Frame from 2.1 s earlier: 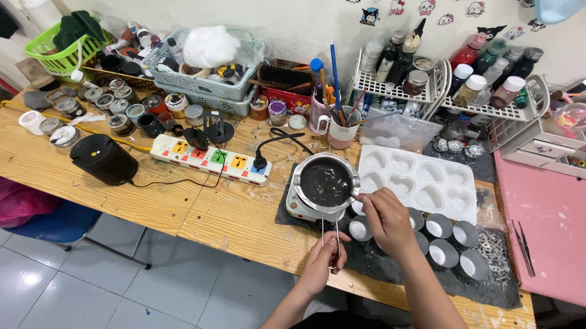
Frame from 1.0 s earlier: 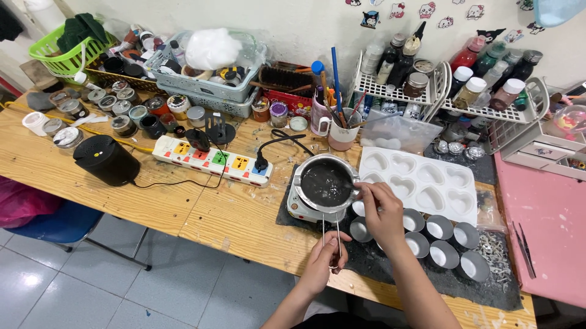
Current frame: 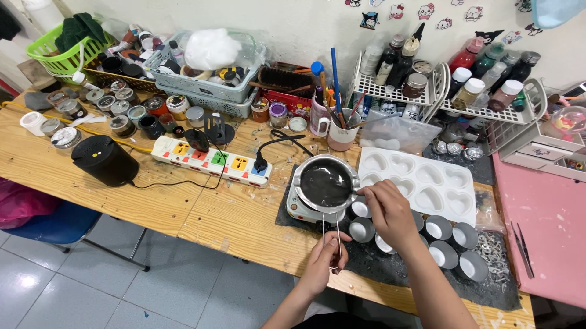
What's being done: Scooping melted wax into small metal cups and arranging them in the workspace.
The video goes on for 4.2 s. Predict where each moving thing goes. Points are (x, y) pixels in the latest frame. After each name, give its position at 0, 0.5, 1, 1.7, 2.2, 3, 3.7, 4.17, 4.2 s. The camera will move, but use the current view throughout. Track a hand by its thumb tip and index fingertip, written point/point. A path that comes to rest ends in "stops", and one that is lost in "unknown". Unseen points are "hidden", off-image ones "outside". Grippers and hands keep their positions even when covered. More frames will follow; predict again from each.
metal spoon: (350, 192) (339, 196) (350, 182) (346, 203) (342, 185) (350, 186) (355, 181) (350, 196) (349, 195)
right hand: (364, 195)/(361, 193) (377, 192)/(364, 194) (368, 188)/(362, 181) (363, 213)/(358, 205) (358, 204)/(352, 192) (364, 203)/(361, 193) (373, 199)/(369, 190) (371, 193)/(360, 192) (372, 192)/(361, 191)

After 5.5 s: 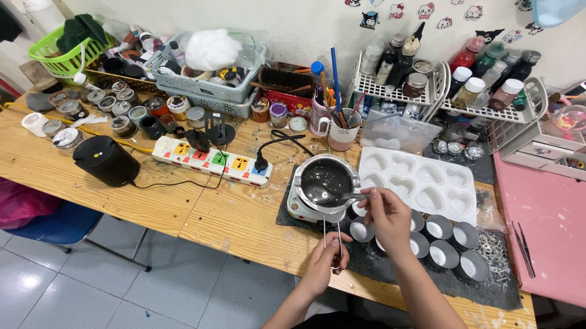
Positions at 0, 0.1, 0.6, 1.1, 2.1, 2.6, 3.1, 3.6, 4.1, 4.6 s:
metal spoon: (346, 196) (348, 188) (345, 170) (353, 185) (355, 178) (349, 170) (323, 173) (335, 163) (351, 185) (351, 191)
left hand: (335, 241)/(349, 241) (334, 240)/(349, 241) (332, 235)/(342, 246) (332, 234)/(344, 244) (334, 234)/(349, 242) (339, 228)/(360, 236) (323, 226)/(344, 238) (302, 217)/(317, 234) (302, 216)/(314, 233) (309, 222)/(323, 237)
right hand: (372, 193)/(363, 193) (377, 189)/(368, 186) (365, 182)/(356, 175) (371, 192)/(370, 185) (371, 165)/(371, 163) (351, 138)/(356, 147) (326, 154)/(325, 151) (351, 169)/(347, 162) (364, 187)/(368, 185) (356, 203)/(363, 200)

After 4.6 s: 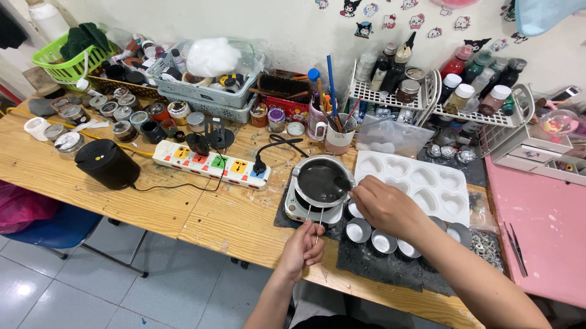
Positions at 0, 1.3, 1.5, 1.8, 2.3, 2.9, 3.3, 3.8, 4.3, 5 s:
metal spoon: (346, 187) (327, 166) (315, 166) (301, 173) (306, 174) (311, 175) (315, 176) hidden hidden hidden
left hand: (307, 219)/(320, 235) (286, 214)/(290, 206) (278, 207)/(285, 201) (269, 203)/(281, 194) (280, 196)/(278, 193) (291, 189)/(285, 195) (288, 179)/(280, 188) stops
right hand: (351, 199)/(358, 196) (332, 169)/(338, 167) (320, 167)/(323, 162) (298, 168)/(299, 163) (304, 167)/(303, 164) (304, 188)/(302, 184) (318, 184)/(322, 178) (307, 170)/(307, 165) (301, 164)/(307, 160) (300, 163)/(301, 159)

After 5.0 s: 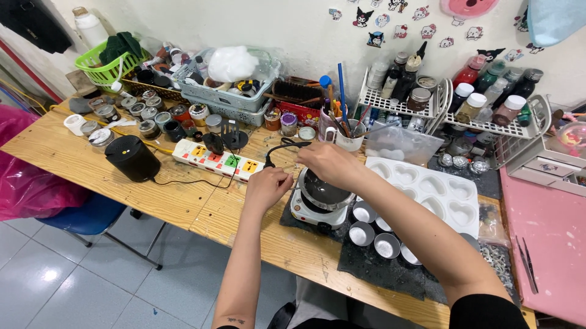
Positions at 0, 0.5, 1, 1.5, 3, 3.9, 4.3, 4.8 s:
metal spoon: hidden (318, 190) (318, 193) (328, 191) (336, 182) (333, 194) (342, 177) (329, 187)
left hand: (292, 176)/(285, 184) (291, 176)/(285, 183) (291, 176)/(284, 184) (290, 190)/(288, 191) (334, 241)/(326, 217) stops
right hand: (301, 163)/(303, 158) (316, 188)/(313, 184) (323, 192)/(316, 191) (330, 193)/(334, 190) (371, 170)/(359, 177) (364, 186)/(353, 191) (375, 177)/(366, 178) (343, 194)/(337, 188)

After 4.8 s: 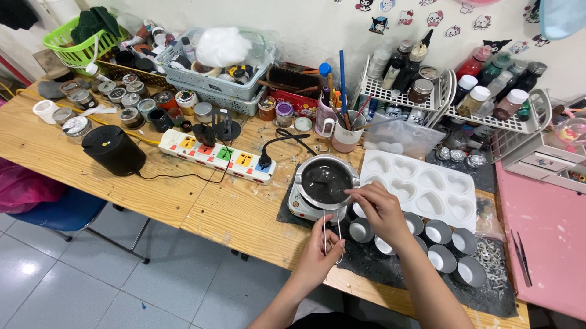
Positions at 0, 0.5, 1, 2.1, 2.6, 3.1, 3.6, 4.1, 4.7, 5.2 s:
metal spoon: (340, 189) (346, 183) (350, 195) (337, 189) (348, 181) (334, 202) (341, 186) (351, 202) (338, 204) (340, 191)
left hand: (344, 244)/(333, 216) (343, 245)/(332, 217) (344, 246)/(335, 219) (344, 246)/(341, 227) (344, 247)/(342, 230) (344, 247)/(341, 231) stops
right hand: (355, 197)/(348, 190) (362, 195)/(360, 187) (367, 202)/(364, 197) (353, 204)/(349, 194) (364, 198)/(362, 191) (350, 221)/(348, 211) (357, 206)/(352, 193) (363, 220)/(362, 210) (354, 230)/(348, 216) (357, 218)/(349, 201)

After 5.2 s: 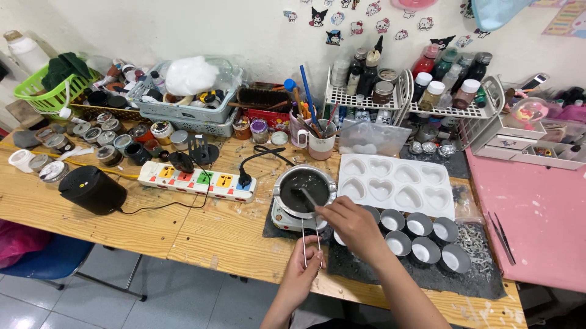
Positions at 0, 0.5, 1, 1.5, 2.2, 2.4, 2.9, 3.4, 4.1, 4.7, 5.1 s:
metal spoon: (309, 197) (322, 195) (310, 208) (315, 193) (320, 192) (308, 200) (324, 194) (323, 208) (320, 208) (311, 202) (327, 204)
right hand: (330, 221)/(319, 206) (334, 215)/(331, 206) (326, 228)/(320, 216) (332, 211)/(327, 200) (334, 210)/(330, 200) (328, 221)/(318, 207) (340, 212)/(336, 202) (341, 224)/(339, 214) (338, 223)/(334, 214) (329, 215)/(324, 206) (346, 216)/(341, 208)

